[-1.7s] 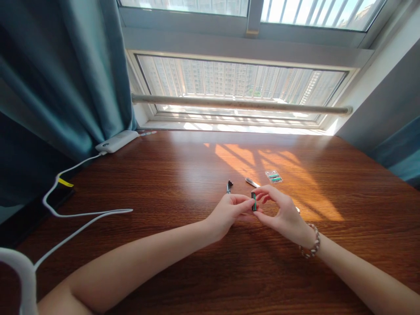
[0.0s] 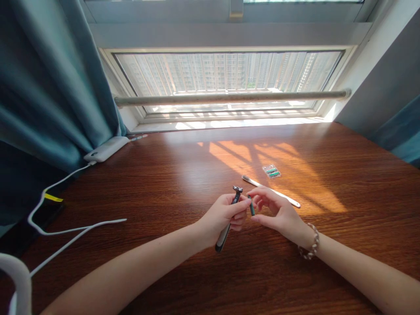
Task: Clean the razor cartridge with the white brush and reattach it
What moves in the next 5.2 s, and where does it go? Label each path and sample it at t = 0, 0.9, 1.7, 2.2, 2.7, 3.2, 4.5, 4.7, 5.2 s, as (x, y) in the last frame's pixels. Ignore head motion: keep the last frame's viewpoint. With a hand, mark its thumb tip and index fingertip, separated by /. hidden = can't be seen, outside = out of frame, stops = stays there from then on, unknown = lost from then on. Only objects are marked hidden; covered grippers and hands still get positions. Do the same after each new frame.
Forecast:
silver and black razor handle: (228, 220) (252, 204) (254, 205) (253, 205) (252, 205) (252, 205) (247, 216) stops
black and green razor cartridge: (251, 207) (262, 194) (262, 193) (261, 194) stops
left hand: (253, 201)/(246, 211) (255, 204)/(256, 225) (255, 205)/(255, 225) (256, 206)/(252, 226) (256, 205)/(251, 227) (256, 206)/(253, 226) (255, 205)/(252, 226) (256, 206)/(252, 227) (258, 209)/(251, 230)
right hand: (252, 220)/(249, 196) (267, 205)/(255, 187) (269, 204)/(253, 188) (268, 202)/(252, 188) (267, 203)/(253, 189) (266, 203)/(253, 189) (267, 204)/(251, 189) stops

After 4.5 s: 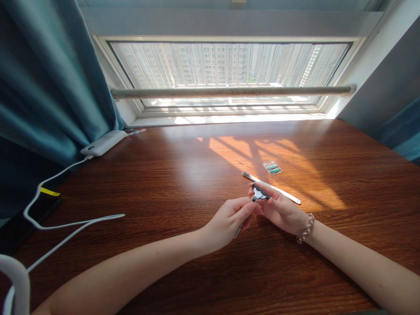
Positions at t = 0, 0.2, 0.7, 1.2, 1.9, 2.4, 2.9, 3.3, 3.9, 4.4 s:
silver and black razor handle: (248, 213) (248, 214) (248, 216) (248, 218) (248, 217) (249, 220) stops
left hand: (256, 202)/(252, 223) (256, 203)/(253, 224) (259, 206)/(251, 227) (257, 206)/(252, 227) (255, 205)/(256, 225) (260, 211)/(265, 226) (260, 209)/(265, 226) (260, 209)/(262, 225) (259, 210)/(261, 226) (258, 209)/(266, 224)

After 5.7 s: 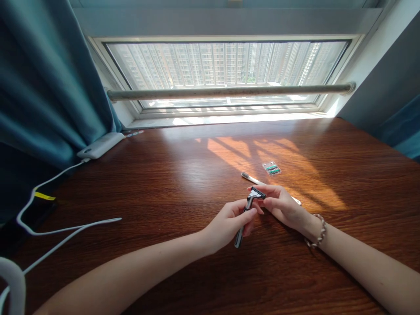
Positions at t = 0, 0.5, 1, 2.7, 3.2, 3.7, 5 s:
silver and black razor handle: (244, 219) (241, 214) (225, 193) (284, 172) (306, 166) (325, 160) (326, 166)
black and green razor cartridge: (259, 192) (254, 187) (230, 168) (300, 162) (314, 157) (326, 153) (319, 155)
white toothbrush: (262, 184) (262, 184) (262, 184) (332, 190) (368, 170) (377, 171) (357, 167)
clear case of spare cartridges: (272, 168) (272, 168) (273, 168) (347, 163) stops
left hand: (258, 211)/(260, 216) (252, 202)/(250, 206) (232, 182)/(231, 186) (300, 178)/(294, 179) unknown
right hand: (262, 203)/(253, 189) (259, 196)/(251, 186) (270, 176)/(273, 167) (299, 186)/(302, 190) (345, 178)/(342, 182) (344, 174)/(336, 172) (339, 177)/(337, 176)

